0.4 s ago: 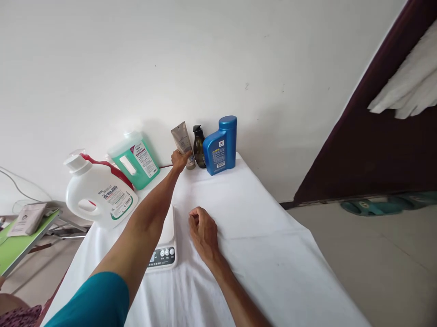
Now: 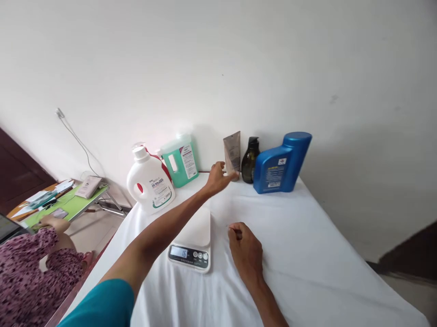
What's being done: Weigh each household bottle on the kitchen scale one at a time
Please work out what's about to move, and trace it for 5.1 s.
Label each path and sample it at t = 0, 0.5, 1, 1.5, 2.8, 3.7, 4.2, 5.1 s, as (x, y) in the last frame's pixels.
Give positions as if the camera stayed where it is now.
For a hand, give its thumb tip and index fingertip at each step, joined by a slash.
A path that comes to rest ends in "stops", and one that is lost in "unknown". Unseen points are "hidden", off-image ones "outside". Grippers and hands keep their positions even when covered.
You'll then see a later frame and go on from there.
white detergent jug: (150, 183) (149, 181) (147, 182) (158, 185) (175, 187) stops
left hand: (238, 172)/(226, 164) (137, 176)/(129, 176) (139, 176)/(132, 186) (140, 179)/(131, 194) unknown

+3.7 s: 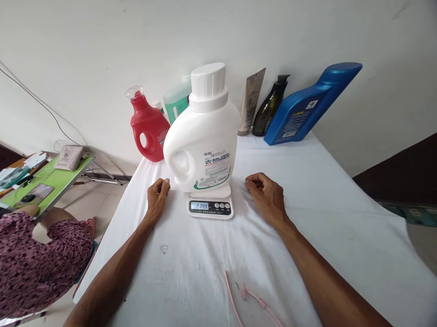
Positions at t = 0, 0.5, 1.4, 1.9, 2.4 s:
left hand: (169, 179)/(166, 193) (170, 179)/(166, 194) (172, 179)/(168, 193) (182, 201)/(186, 202) (251, 322)/(239, 232)
right hand: (248, 182)/(247, 183) (247, 182)/(246, 183) (247, 182)/(246, 183) (256, 178)/(253, 183) (223, 237)/(230, 248)

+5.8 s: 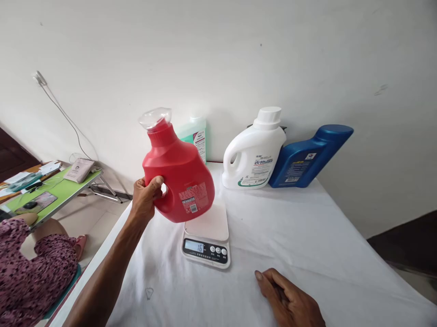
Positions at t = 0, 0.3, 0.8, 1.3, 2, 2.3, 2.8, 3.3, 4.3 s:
red detergent jug: (179, 176) (197, 187) (204, 187) (207, 186) (207, 186) (207, 186) (207, 186) (207, 186) (201, 191)
left hand: (164, 175)/(150, 191) (184, 186)/(167, 197) (194, 195)/(180, 201) (156, 178)/(167, 193) (171, 197)/(169, 214) (173, 198)/(168, 214) (173, 197)/(171, 213) (172, 197)/(170, 213) (162, 185)/(172, 193)
right hand: (256, 274)/(274, 300) (255, 273)/(274, 300) (256, 273)/(274, 301) (250, 267)/(263, 295) (240, 235)/(245, 252) (240, 235)/(245, 251) (240, 235)/(245, 252) (240, 236)/(245, 252) (245, 233)/(249, 255)

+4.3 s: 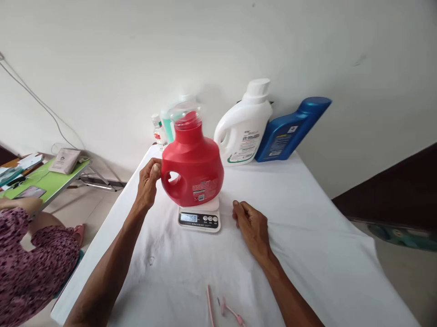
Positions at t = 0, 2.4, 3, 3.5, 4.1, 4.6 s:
red detergent jug: (193, 166) (275, 142) stops
translucent jug of green liquid: (172, 119) (181, 129) (170, 146) (195, 161) (196, 157) (196, 157)
left hand: (155, 163)/(166, 172) (182, 119)/(174, 129) (162, 140)/(146, 156) (184, 157)/(165, 172) (155, 162)/(166, 168) (161, 175)/(163, 190)

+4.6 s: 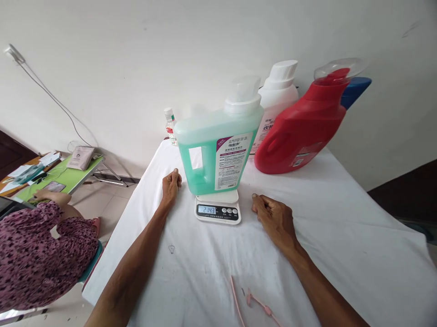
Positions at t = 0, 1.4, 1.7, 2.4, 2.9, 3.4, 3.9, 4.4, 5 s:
translucent jug of green liquid: (218, 147) (218, 147) (218, 147) (218, 147) (218, 147) (214, 148) (224, 141) (339, 142) (326, 148)
left hand: (178, 167)/(179, 183) (183, 170)/(179, 184) (183, 170)/(179, 184) (184, 170)/(179, 184) (184, 169)/(179, 184) (185, 149)/(193, 154) (224, 135)/(203, 150) (368, 121)/(308, 144) (335, 136)/(299, 153)

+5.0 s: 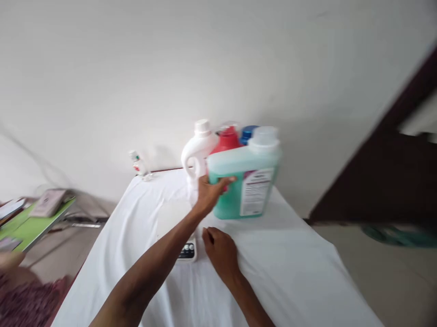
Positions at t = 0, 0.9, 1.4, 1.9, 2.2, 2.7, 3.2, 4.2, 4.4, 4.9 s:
translucent jug of green liquid: (243, 180) (253, 176) stops
small clear bottle with white cap: (139, 165) (140, 165) (141, 167) (157, 192) (172, 199) stops
left hand: (236, 174)/(223, 186) (152, 172)/(141, 171) (151, 174)/(142, 173) (168, 207)/(159, 198) (181, 219)/(171, 204) (176, 218)/(169, 204) (149, 201)/(153, 212) (153, 204)/(154, 214) stops

